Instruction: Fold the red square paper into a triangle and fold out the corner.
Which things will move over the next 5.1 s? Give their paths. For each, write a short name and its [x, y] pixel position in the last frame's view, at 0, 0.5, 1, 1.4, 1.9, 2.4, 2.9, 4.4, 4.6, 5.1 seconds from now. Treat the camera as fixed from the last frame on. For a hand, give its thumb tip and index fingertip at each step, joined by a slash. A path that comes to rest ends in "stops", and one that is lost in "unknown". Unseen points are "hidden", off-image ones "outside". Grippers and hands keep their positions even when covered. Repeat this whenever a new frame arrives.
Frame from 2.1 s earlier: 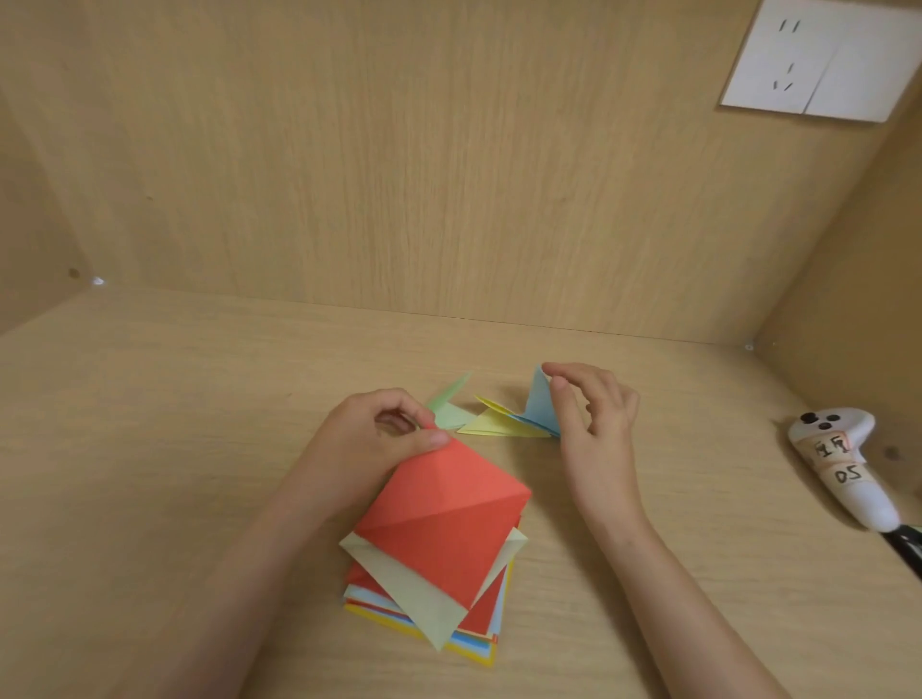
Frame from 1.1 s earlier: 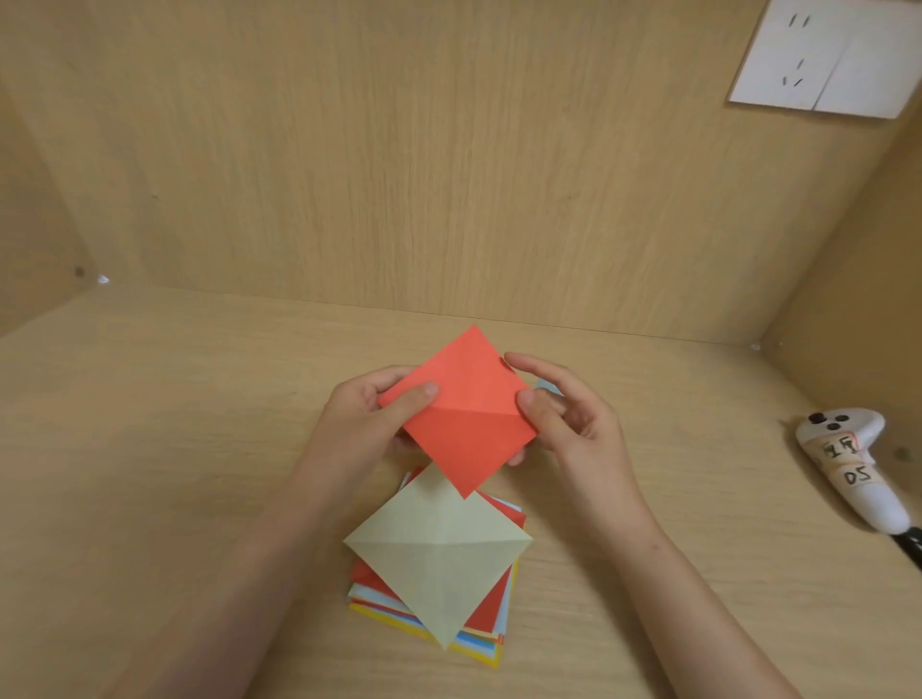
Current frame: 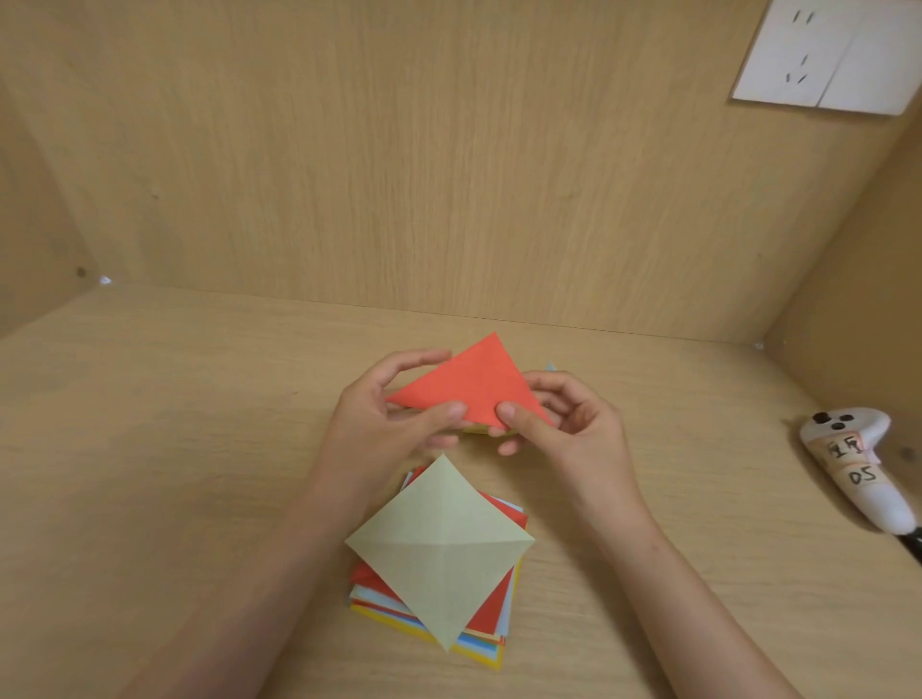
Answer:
red square paper: [477, 386] [471, 382] [472, 400] [468, 411] [482, 392] [478, 399] [481, 400] [503, 415] [499, 436] [470, 440]
left hand: [469, 407]/[452, 352] [417, 359]/[416, 323] [455, 398]/[454, 393] [459, 403]/[464, 392] [455, 372]/[478, 392] [471, 407]/[461, 386] [483, 434]/[470, 406] [495, 452]/[489, 383] [479, 415]/[461, 355] [464, 406]/[456, 360]
right hand: [501, 409]/[508, 384] [492, 412]/[519, 364] [542, 416]/[510, 351] [488, 449]/[489, 420] [505, 408]/[504, 412] [499, 414]/[510, 376] [501, 415]/[510, 388] [472, 439]/[483, 436] [489, 416]/[496, 413] [496, 425]/[500, 427]

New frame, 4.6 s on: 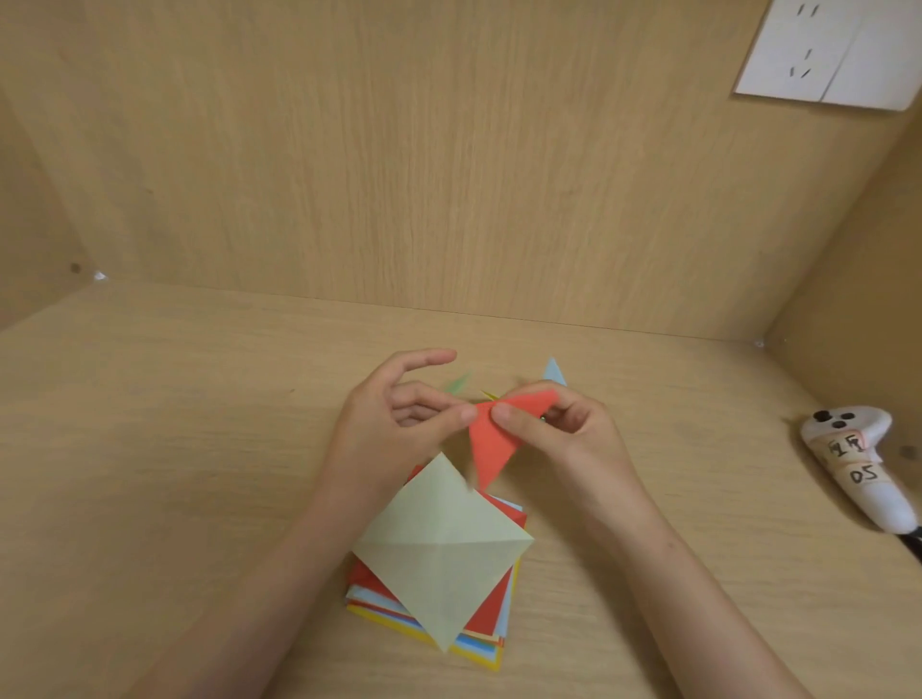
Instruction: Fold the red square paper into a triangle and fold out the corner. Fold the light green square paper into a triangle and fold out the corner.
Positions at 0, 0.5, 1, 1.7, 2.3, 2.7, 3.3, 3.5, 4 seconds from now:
red square paper: [498, 435] [468, 439] [550, 382] [539, 408] [533, 401] stops
light green square paper: [441, 545] [441, 545] [441, 545] [452, 517] [450, 472] [468, 416] [480, 402] [482, 398] [478, 394]
left hand: [478, 413]/[460, 352] [463, 404]/[455, 357] [486, 435]/[464, 425] [467, 441]/[460, 402] [474, 401]/[455, 357] [451, 405]/[452, 387] [455, 372]/[482, 389] [494, 434]/[481, 391] [479, 428]/[471, 396]
right hand: [488, 414]/[495, 411] [495, 423]/[499, 425] [588, 383]/[596, 377] [583, 377]/[570, 380] [474, 434]/[473, 399] [551, 429]/[495, 378] [492, 418]/[504, 419] [495, 417]/[511, 405] [494, 417]/[520, 366]

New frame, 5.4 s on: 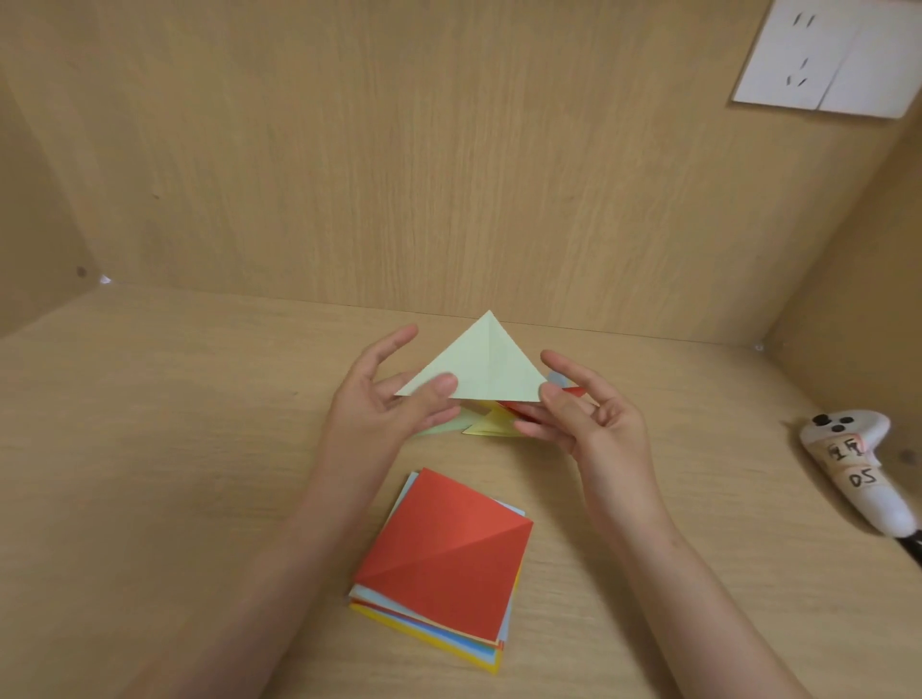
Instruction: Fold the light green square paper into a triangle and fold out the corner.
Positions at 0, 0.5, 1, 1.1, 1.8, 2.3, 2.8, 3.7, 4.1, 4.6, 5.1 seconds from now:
light green square paper: [487, 365] [465, 356] [455, 378] [468, 395] [487, 399] [485, 401] [482, 403] [482, 388] [469, 378] [391, 395] [398, 422]
left hand: [453, 381]/[423, 323] [437, 376]/[392, 333] [442, 385]/[430, 364] [455, 398]/[450, 382] [470, 412]/[490, 408] [485, 433]/[480, 403] [487, 436]/[476, 408] [482, 418]/[476, 390] [449, 392]/[447, 377] [358, 375]/[389, 371] [384, 380]/[397, 370]
right hand: [542, 385]/[540, 354] [492, 413]/[516, 343] [536, 410]/[519, 331] [531, 418]/[494, 356] [505, 415]/[506, 414] [499, 415]/[515, 398] [500, 416]/[513, 399] [519, 395]/[497, 427] [518, 396]/[477, 433] [449, 475]/[453, 476] [442, 529]/[438, 478]

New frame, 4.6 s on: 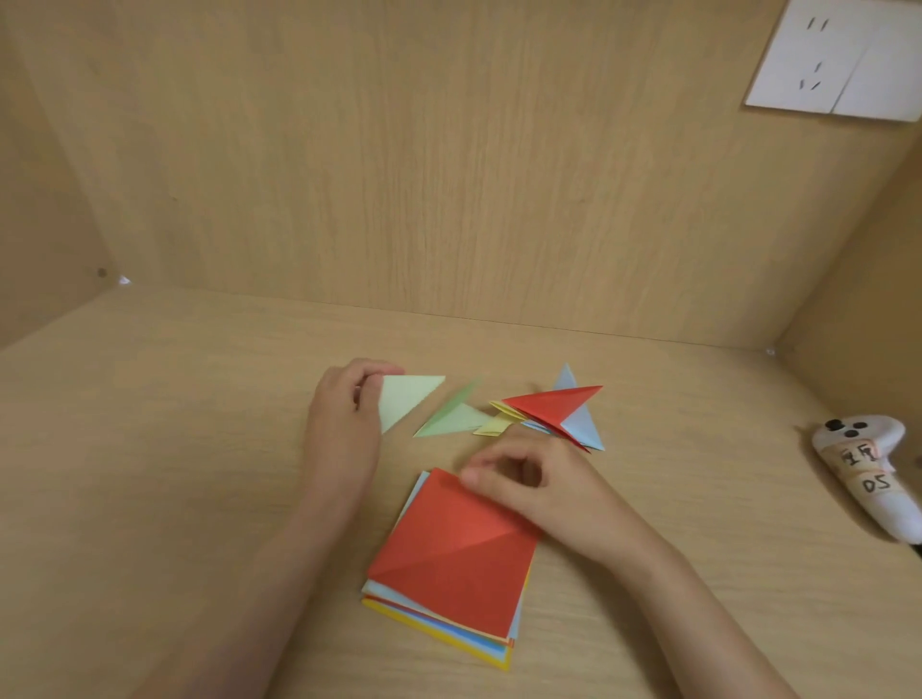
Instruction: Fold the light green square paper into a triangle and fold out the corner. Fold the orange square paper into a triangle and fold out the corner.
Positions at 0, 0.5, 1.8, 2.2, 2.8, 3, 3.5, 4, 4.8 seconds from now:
light green square paper: [402, 395] [409, 422] hidden hidden hidden hidden hidden hidden hidden
orange-red square paper: [455, 551] [457, 543] [474, 402] [501, 395] [492, 389] [498, 385] [498, 389] [499, 391] [488, 379]
left hand: [370, 375]/[401, 372] [396, 380]/[408, 371] [442, 381]/[450, 380] [463, 374]/[484, 385] [484, 413]/[470, 358] [453, 381]/[455, 360] [483, 411]/[470, 379] [480, 400]/[474, 397] [478, 405]/[466, 369]
right hand: [460, 475]/[464, 475] [453, 528]/[449, 477] [525, 456]/[487, 416] [514, 412]/[519, 415] [506, 418]/[531, 380] [510, 418]/[521, 396] [507, 422]/[518, 400] [517, 407]/[524, 403] [513, 410]/[517, 408]

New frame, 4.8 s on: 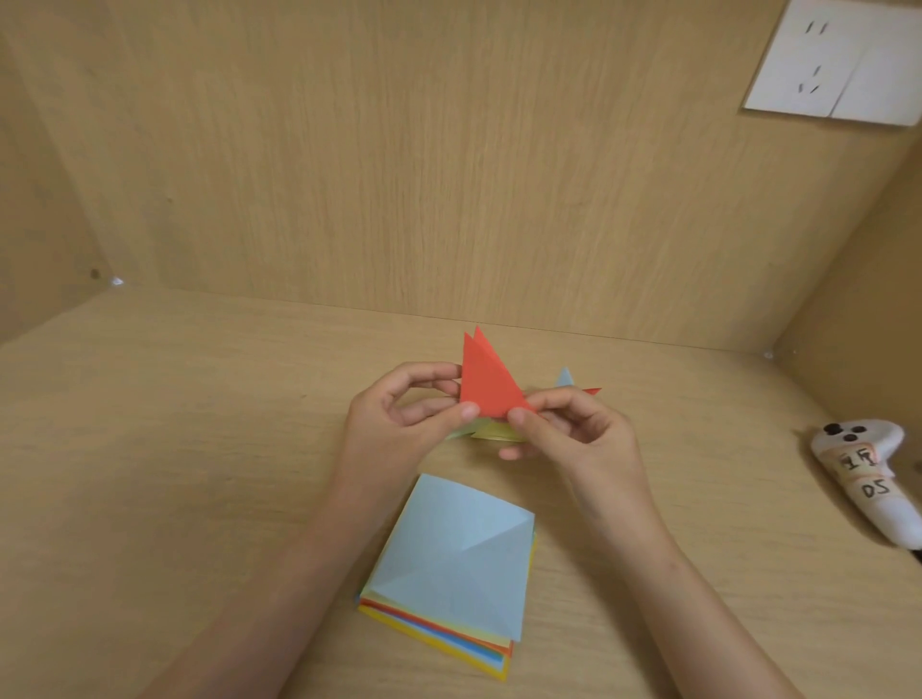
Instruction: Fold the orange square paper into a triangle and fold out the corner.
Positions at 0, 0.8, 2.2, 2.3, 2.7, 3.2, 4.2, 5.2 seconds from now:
orange-red square paper: [487, 383] [491, 393] [511, 399] [507, 396] [502, 392] [487, 380] [347, 378] [401, 430]
left hand: [476, 410]/[464, 373] [483, 417]/[466, 367] [493, 422]/[477, 349] [491, 419]/[473, 346] [485, 414]/[463, 351] [469, 398]/[441, 338] [309, 366]/[329, 343] [391, 393]/[397, 397]
right hand: [512, 415]/[516, 413] [512, 411]/[529, 385] [500, 430]/[494, 435] [500, 427]/[497, 434] [503, 426]/[502, 442] [512, 419]/[513, 432] [498, 433]/[498, 447] [468, 468]/[475, 475]

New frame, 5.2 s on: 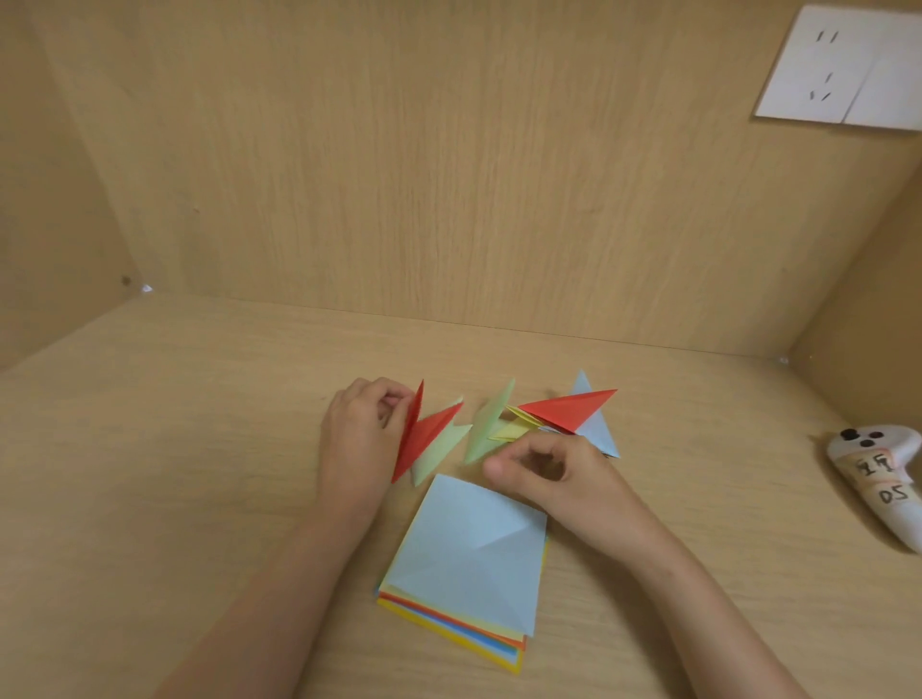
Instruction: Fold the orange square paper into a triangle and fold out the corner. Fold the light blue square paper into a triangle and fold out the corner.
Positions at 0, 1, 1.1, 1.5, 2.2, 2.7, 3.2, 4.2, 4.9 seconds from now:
orange-red square paper: [418, 431] [367, 423] stops
light blue square paper: [471, 551] [489, 508] [496, 493] [509, 462] [491, 413] [509, 405] [518, 404] [515, 409] [522, 400]
left hand: [407, 395]/[413, 399] [480, 406]/[491, 400] [481, 408]/[490, 396] [498, 431]/[493, 398] [474, 405]/[470, 376] [472, 395]/[487, 389] [498, 409]/[496, 367] [506, 433]/[506, 418] [503, 423]/[504, 417]
right hand: [483, 468]/[489, 475] [494, 457]/[503, 458] [506, 441]/[512, 444] [532, 412]/[532, 419] [574, 444]/[510, 410] [520, 423]/[530, 440] [532, 415]/[534, 415] [532, 413]/[549, 394] [511, 435]/[512, 436]

